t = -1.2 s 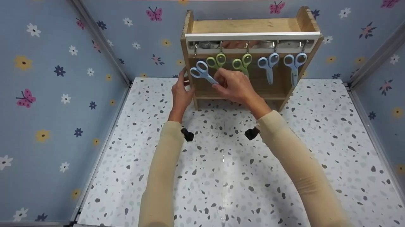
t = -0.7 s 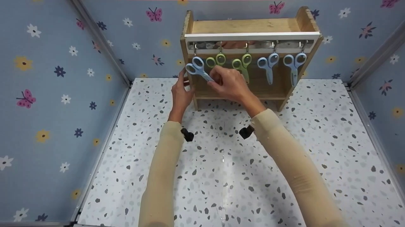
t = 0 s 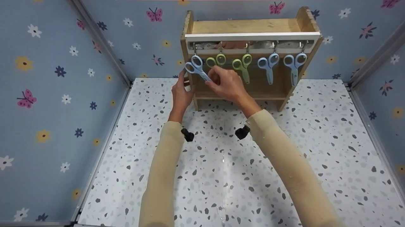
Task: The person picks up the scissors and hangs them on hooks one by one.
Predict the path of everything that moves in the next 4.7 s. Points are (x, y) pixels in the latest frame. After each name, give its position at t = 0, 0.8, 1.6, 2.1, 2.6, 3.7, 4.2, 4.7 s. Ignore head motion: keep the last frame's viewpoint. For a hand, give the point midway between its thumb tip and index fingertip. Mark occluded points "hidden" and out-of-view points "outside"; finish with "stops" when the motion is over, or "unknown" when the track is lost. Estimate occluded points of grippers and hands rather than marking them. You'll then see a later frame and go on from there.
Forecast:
left hand: (186, 74) (187, 74) (187, 74) (186, 74) (186, 75) (186, 75) (185, 75) (184, 82)
right hand: (203, 78) (203, 79) (202, 81) (200, 80) (199, 80) (201, 80) (207, 83) (220, 89)

